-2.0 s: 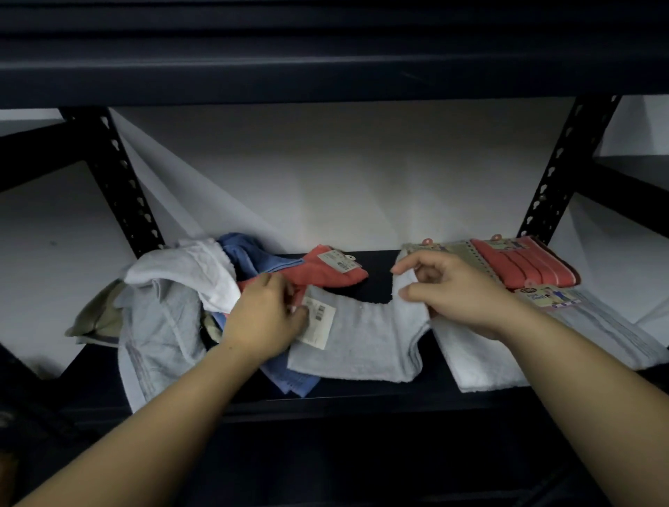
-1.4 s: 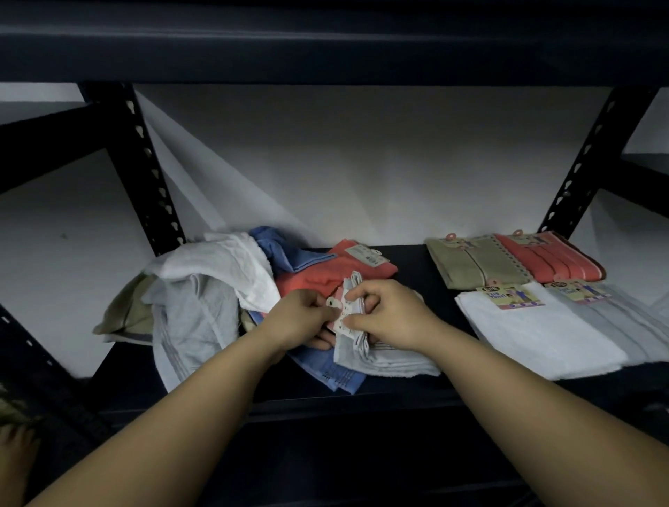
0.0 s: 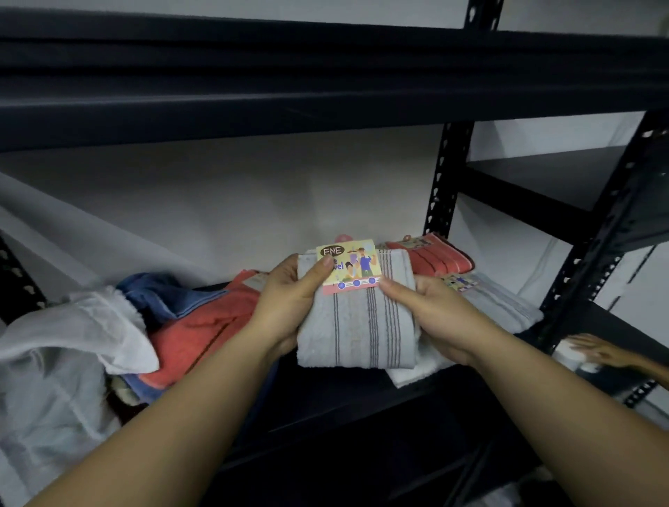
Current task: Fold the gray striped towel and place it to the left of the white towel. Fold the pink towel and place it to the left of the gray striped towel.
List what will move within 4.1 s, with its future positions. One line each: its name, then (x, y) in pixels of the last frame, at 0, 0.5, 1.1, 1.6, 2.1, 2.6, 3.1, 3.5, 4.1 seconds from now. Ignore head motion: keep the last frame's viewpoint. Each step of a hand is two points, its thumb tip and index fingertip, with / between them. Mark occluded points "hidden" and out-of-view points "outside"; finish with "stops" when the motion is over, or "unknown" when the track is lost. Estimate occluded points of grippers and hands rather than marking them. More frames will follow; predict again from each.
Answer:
gray striped towel: (355, 314) (451, 304) (491, 304) (473, 303) (475, 310) (473, 296) stops
pink striped towel: (204, 326) (204, 326) (204, 326) (204, 326) (204, 326) (204, 326) (232, 310) (229, 314) (258, 276)
left hand: (332, 262)/(335, 261) (405, 274)/(407, 271) (451, 282)/(445, 278) (464, 337)/(422, 301) (456, 331)/(422, 291) (348, 332)/(341, 303) (231, 349)/(206, 308) (240, 376)/(199, 307) (240, 376)/(199, 308)
right hand: (381, 282)/(370, 290) (462, 258)/(457, 270) (462, 267)/(491, 261) (452, 295)/(481, 266) (444, 287)/(475, 264) (354, 289)/(382, 263) (257, 300)/(277, 296) (256, 291)/(261, 289) (316, 219)/(311, 205)

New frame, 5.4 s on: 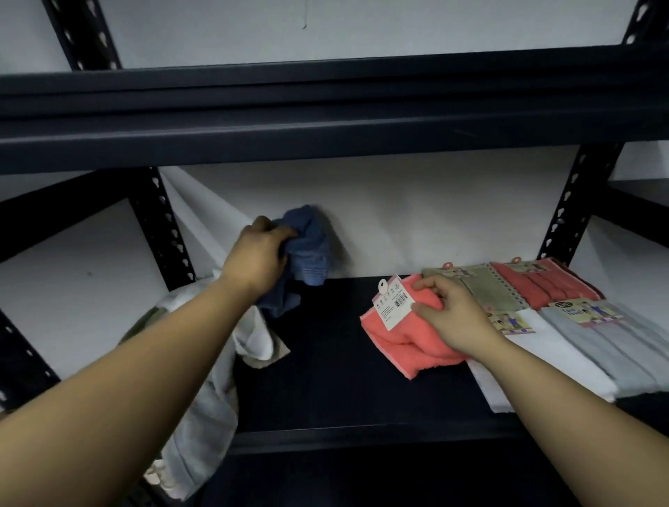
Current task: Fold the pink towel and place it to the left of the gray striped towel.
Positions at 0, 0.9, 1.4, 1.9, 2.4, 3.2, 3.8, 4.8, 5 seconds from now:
pink striped towel: (410, 332) (379, 329) (334, 346) (332, 355) (351, 352) (342, 374) (352, 372) (342, 372) (342, 372)
blue towel: (301, 249) (285, 289) stops
left hand: (283, 252)/(293, 236) (359, 288)/(358, 263) (330, 266)/(324, 263) (326, 252)/(311, 259) (276, 298)/(264, 310) (304, 357)/(301, 339) (324, 369)/(308, 337) (427, 357)/(419, 351) (426, 374)/(431, 369)
right hand: (414, 307)/(412, 289) (368, 293)/(372, 273) (348, 343)/(346, 326) (352, 366)/(344, 344) (444, 335)/(433, 337) (363, 356)/(363, 325) (381, 359)/(391, 325) (464, 370)/(461, 366) (465, 392)/(464, 392)

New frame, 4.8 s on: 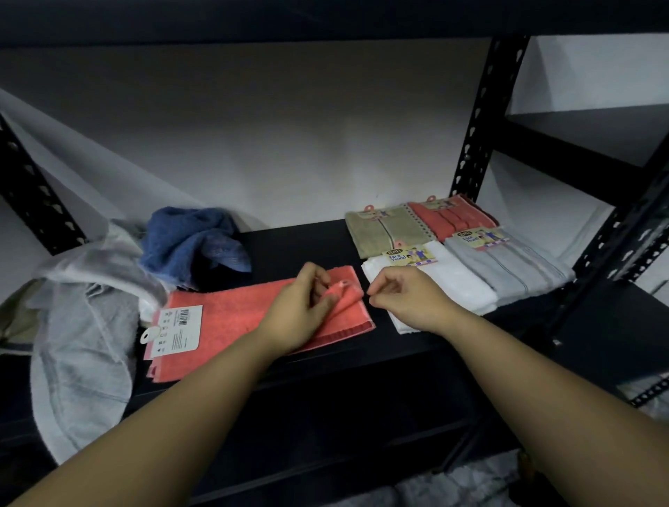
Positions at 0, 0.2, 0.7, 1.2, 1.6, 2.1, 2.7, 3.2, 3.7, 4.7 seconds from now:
pink striped towel: (256, 319) (256, 319) (259, 319) (259, 320) (259, 320) (257, 319) (260, 319) (258, 314) (268, 317) (276, 314)
left hand: (338, 294)/(331, 288) (339, 309)/(343, 304) (351, 309)/(344, 314) (362, 332)/(355, 316) (357, 314)/(351, 307) (356, 319)/(365, 311) (362, 326)/(369, 320) (323, 332)/(341, 319) (231, 358)/(259, 335) (216, 317)/(212, 290)
right hand: (374, 301)/(370, 297) (374, 320)/(372, 320) (378, 316)/(371, 315) (376, 319)/(371, 317) (365, 321)/(368, 317) (366, 322)/(370, 316) (371, 309)/(368, 307) (368, 314)/(358, 316) (351, 322)/(363, 324) (223, 313)/(241, 280)

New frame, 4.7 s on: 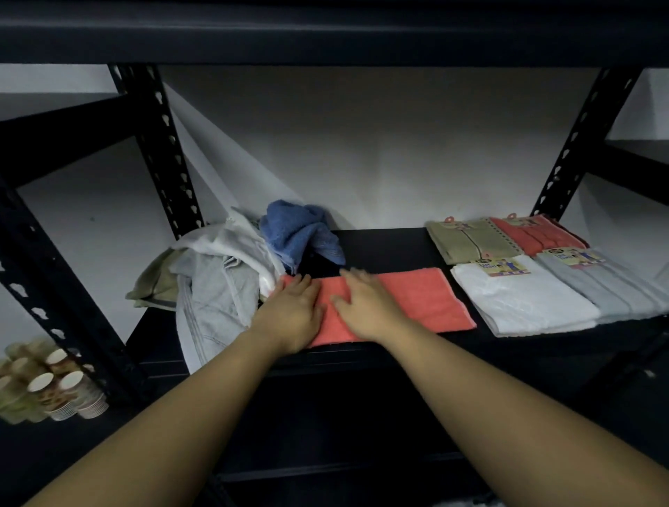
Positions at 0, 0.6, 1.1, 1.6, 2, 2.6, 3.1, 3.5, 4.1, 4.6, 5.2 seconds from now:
pink striped towel: (376, 304) (368, 306) (373, 302) (431, 276) (435, 282) (388, 300) (371, 293) (369, 292) (375, 284) (376, 278) (501, 225)
left hand: (327, 299)/(318, 276) (326, 305)/(317, 276) (341, 314)/(349, 291) (402, 317)/(409, 293) (415, 315)/(419, 290) (361, 341)/(346, 271) (359, 334)/(346, 265) (357, 317)/(354, 280) (310, 297)/(336, 273) (345, 313)/(353, 293) (453, 208)/(439, 212)
right hand: (332, 296)/(343, 270) (422, 288)/(439, 288) (419, 276)/(437, 276) (458, 247)/(453, 222) (437, 250)/(424, 235) (353, 298)/(349, 278) (364, 269)/(366, 258) (373, 292)/(398, 263) (325, 346)/(344, 278) (378, 297)/(371, 282) (504, 212)/(487, 221)

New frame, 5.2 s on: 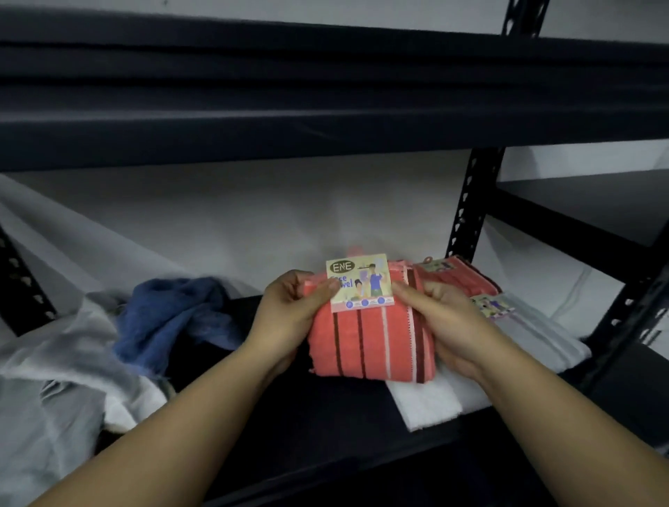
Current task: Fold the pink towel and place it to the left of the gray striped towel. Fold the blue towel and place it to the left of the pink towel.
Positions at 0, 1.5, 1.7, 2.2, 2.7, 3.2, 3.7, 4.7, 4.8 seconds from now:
pink striped towel: (368, 329) (443, 280) (442, 284) (445, 283) (451, 275) stops
blue towel: (172, 319) (172, 319) (172, 319) (172, 319) (172, 319) (165, 341) (243, 358) (280, 418) (277, 423)
left hand: (338, 285)/(329, 286) (438, 275)/(417, 262) (456, 281)/(430, 275) (402, 280)/(382, 266) (188, 323)/(166, 304) (146, 400)/(108, 342) (164, 348)/(151, 330) (265, 376)/(265, 349) (265, 378)/(260, 348)
right hand: (392, 287)/(380, 293) (432, 254)/(461, 237) (425, 258)/(451, 250) (416, 254)/(439, 243) (236, 316)/(261, 299) (141, 348)/(163, 317) (238, 358)/(235, 336) (295, 334)/(307, 308) (281, 339)/(290, 317)

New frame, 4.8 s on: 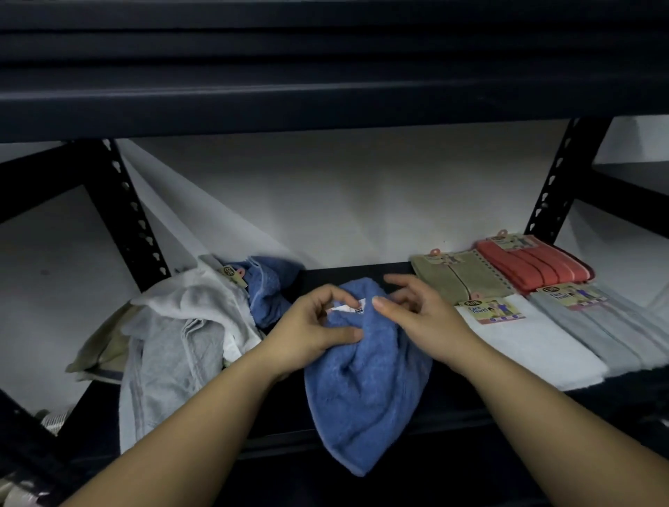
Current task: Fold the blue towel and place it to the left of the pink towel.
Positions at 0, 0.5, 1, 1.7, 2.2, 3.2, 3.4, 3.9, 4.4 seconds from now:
blue towel: (366, 376) (363, 367) (375, 416) (349, 382) (341, 353) (342, 363) stops
left hand: (361, 335)/(355, 308) (350, 306)/(352, 308) (380, 273)/(377, 269) (363, 285)/(336, 274) (290, 246)/(271, 248) (260, 348)/(245, 341) (261, 350)/(251, 346) (444, 391)/(428, 367) (398, 369)/(426, 380)
right hand: (374, 303)/(378, 285) (395, 295)/(401, 299) (388, 288)/(383, 281) (372, 368)/(364, 337) (411, 413)/(409, 403) (405, 340)/(406, 325) (402, 334)/(401, 317) (456, 367)/(458, 362) (453, 389)/(457, 389)

